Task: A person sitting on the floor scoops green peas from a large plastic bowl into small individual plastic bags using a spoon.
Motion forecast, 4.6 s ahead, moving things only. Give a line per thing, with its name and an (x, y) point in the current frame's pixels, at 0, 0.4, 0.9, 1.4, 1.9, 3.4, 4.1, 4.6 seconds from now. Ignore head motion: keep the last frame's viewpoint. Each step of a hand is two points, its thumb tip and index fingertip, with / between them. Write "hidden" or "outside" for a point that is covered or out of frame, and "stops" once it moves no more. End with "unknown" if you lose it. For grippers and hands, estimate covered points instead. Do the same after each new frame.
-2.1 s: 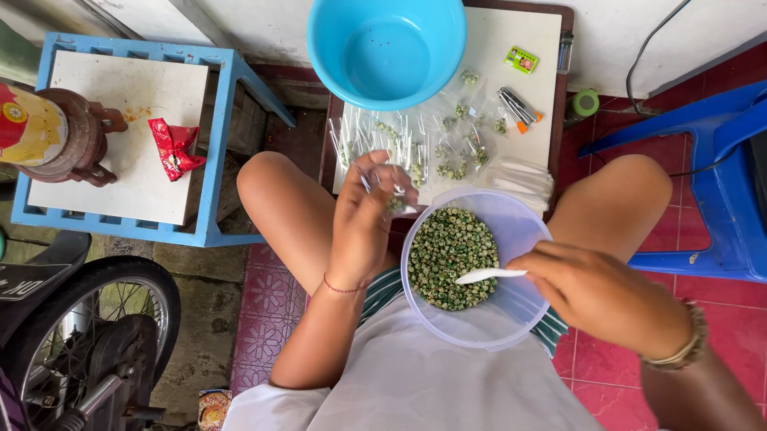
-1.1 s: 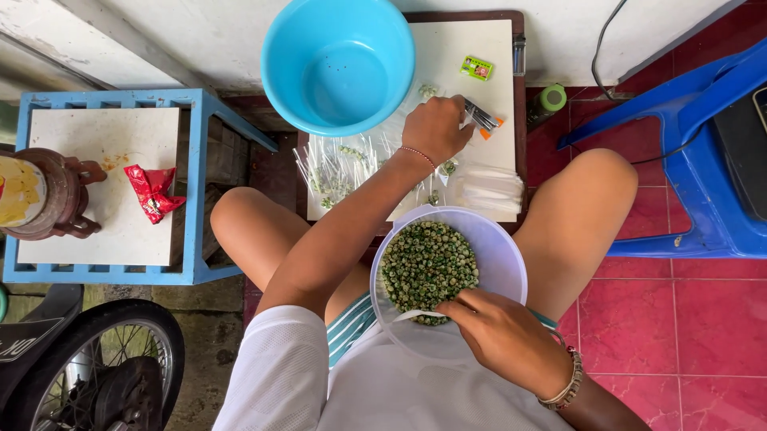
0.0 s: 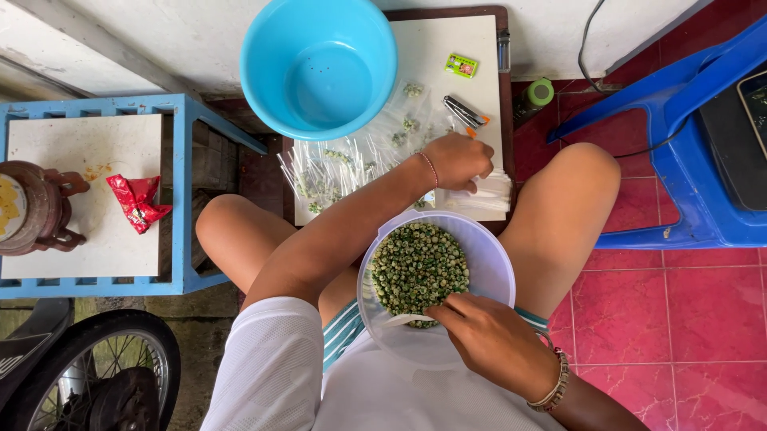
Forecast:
white plastic spoon: (407, 318) (410, 317) (409, 318) (407, 318) (404, 318) (408, 263) (457, 282) (441, 273)
small clear plastic bag: hidden hidden (490, 181) (487, 148) (384, 158) (324, 263) (363, 296) (389, 295)
left hand: (470, 190)/(477, 176) (468, 188)/(469, 187) (463, 182)/(466, 192) (491, 158)/(494, 156) (379, 159)/(382, 151) (325, 260)/(315, 243) (377, 304)/(359, 276) (408, 301)/(394, 275)
right hand: (452, 323)/(430, 315) (452, 320)/(430, 313) (453, 321)/(431, 313) (455, 321)/(430, 315) (447, 324)/(425, 316) (445, 253)/(427, 252) (525, 294)/(493, 286) (531, 287)/(469, 274)

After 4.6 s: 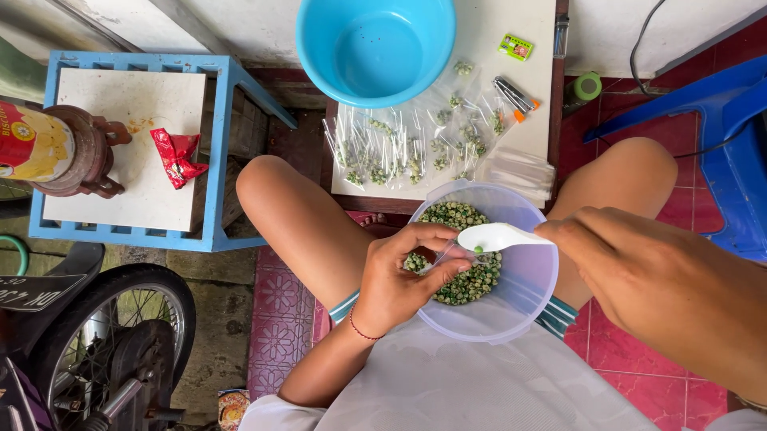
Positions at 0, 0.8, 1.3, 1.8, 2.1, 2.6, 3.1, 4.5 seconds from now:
white plastic spoon: (502, 237) (531, 212) (448, 223) (448, 218) (458, 224) (455, 222) (494, 238) (455, 251)
small clear plastic bag: (448, 254) (435, 244) (424, 232) (416, 229) (420, 230) stops
left hand: (466, 262)/(455, 235) (440, 245)/(436, 221) (418, 223)/(414, 199) (439, 220)/(416, 209) (451, 229)/(427, 212) (457, 232)/(431, 209) (448, 228)/(434, 214) (442, 228)/(444, 216)
right hand: (598, 257)/(534, 239) (612, 230)/(569, 218) (483, 231)/(470, 223) (480, 232)/(465, 218) (475, 238)/(466, 223) (482, 236)/(472, 221) (557, 263)/(520, 247) (488, 249)/(473, 244)

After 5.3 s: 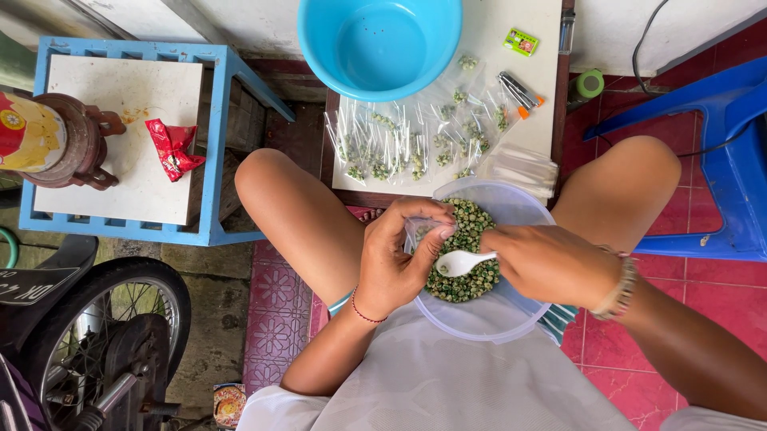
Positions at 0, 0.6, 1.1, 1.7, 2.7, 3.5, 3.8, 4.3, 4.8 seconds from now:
white plastic spoon: (463, 261) (550, 231) (534, 218) (521, 213) (548, 215) (457, 237) (449, 238) (443, 235) (445, 229)
small clear plastic bag: (427, 231) (471, 238) (472, 240) (478, 243) (437, 224) (445, 233) (437, 237) (403, 223) (441, 219)
left hand: (449, 226)/(443, 211) (482, 242)/(477, 221) (489, 249)/(483, 222) (496, 257)/(491, 211) (466, 231)/(441, 214) (469, 235)/(447, 227) (472, 240)/(440, 224) (433, 236)/(390, 219) (443, 221)/(430, 226)
right hand: (505, 254)/(482, 251) (627, 229)/(589, 220) (608, 215)/(576, 207) (607, 218)/(588, 219) (619, 226)/(596, 226) (465, 233)/(468, 240) (470, 235)/(461, 231) (485, 238)/(460, 228) (468, 224)/(464, 220)

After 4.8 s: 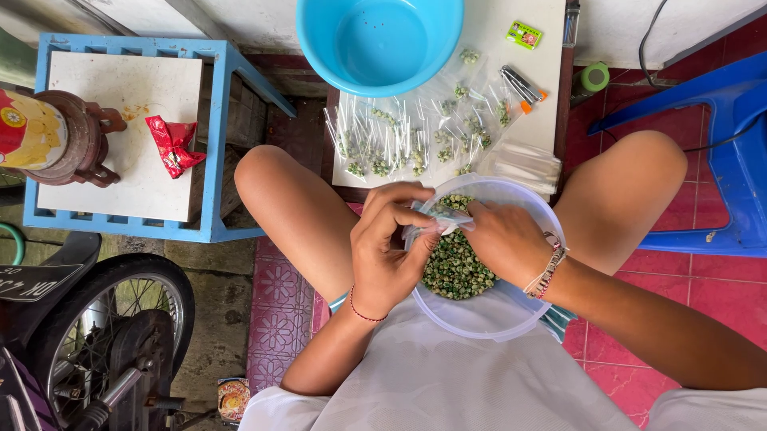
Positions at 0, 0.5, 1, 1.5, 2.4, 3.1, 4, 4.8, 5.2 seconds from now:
white plastic spoon: (446, 226) (444, 232) (444, 240) (476, 238) (567, 233) (562, 193) (431, 244) (528, 236) (506, 205)
small clear plastic bag: (440, 218) (451, 215) (468, 220) (468, 237) (473, 235) (470, 228) (452, 230) (448, 227) (463, 232)
left hand: (442, 220)/(429, 225) (451, 224)/(422, 223) (443, 227)/(448, 223) (461, 251)/(447, 241) (475, 251)/(450, 241) (474, 242)/(447, 239) (463, 240)/(432, 239) (455, 240)/(425, 237) (465, 247)/(436, 244)
right hand: (469, 221)/(465, 217) (467, 231)/(464, 237) (463, 232)/(457, 234) (465, 244)/(472, 244) (615, 235)/(593, 229) (622, 198)/(600, 194) (452, 238)/(472, 249) (581, 246)/(551, 236) (566, 215)/(548, 201)

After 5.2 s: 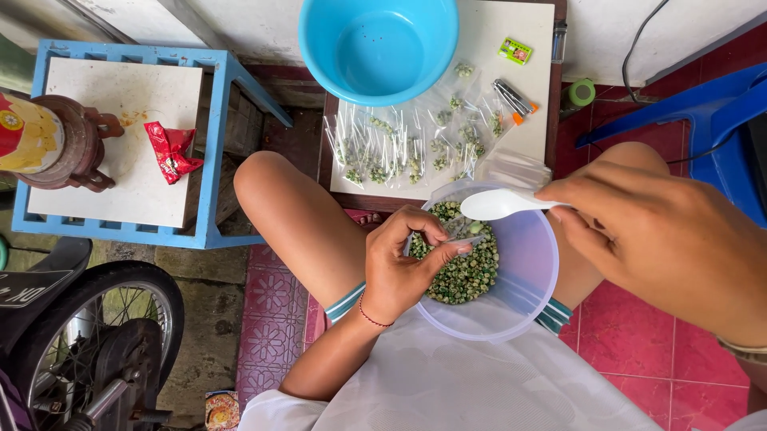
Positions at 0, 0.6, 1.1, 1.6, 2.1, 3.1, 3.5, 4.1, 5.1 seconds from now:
white plastic spoon: (506, 204) (481, 235) (456, 241) (435, 246) (465, 253) (531, 202) (562, 181) (444, 234) (421, 242)
small clear plastic bag: (464, 230) (439, 221) (448, 228) (449, 226) (446, 224) (478, 241) (469, 231) (453, 228) (452, 227)
left hand: (466, 245)/(438, 242) (443, 233)/(412, 241) (449, 237)/(434, 229) (436, 229)/(427, 226) (436, 227)/(420, 222) (470, 240)/(455, 240) (459, 229)/(438, 230) (443, 227)/(422, 231) (442, 228)/(424, 230)
right hand: (562, 212)/(545, 199) (527, 234)/(505, 235) (462, 244)/(458, 245) (465, 237)/(467, 240) (499, 250)/(489, 250) (588, 214)/(563, 196) (622, 188)/(581, 181) (465, 245)/(458, 246) (452, 243)/(456, 253)

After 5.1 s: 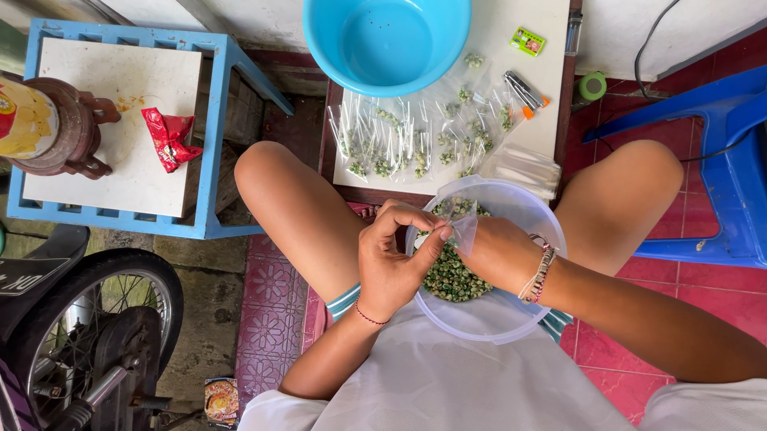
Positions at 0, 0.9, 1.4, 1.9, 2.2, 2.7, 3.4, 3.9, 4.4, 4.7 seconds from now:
white plastic spoon: (425, 239) (448, 239) (448, 245) (523, 229) (564, 199) (532, 201) (533, 201) (504, 226) (444, 262) (446, 263)
small clear plastic bag: (461, 229) (463, 228) (457, 228) (463, 228) (472, 232) (481, 241) (481, 242) (439, 221) (421, 139) (465, 95)
left hand: (451, 229)/(431, 231) (452, 229)/(432, 232) (447, 228)/(429, 232) (451, 230)/(435, 231) (463, 231)/(447, 233) (471, 239)/(456, 239) (469, 236)/(453, 236) (427, 216)/(418, 185) (418, 128)/(414, 90) (466, 84)/(476, 67)
right hand: (457, 241)/(461, 252) (459, 237)/(469, 256) (473, 235)/(474, 241) (561, 235)/(539, 229) (618, 205)/(582, 193) (589, 207)/(563, 197) (586, 204)/(563, 196) (551, 237)/(531, 224) (489, 267)/(470, 261) (490, 268)/(470, 261)

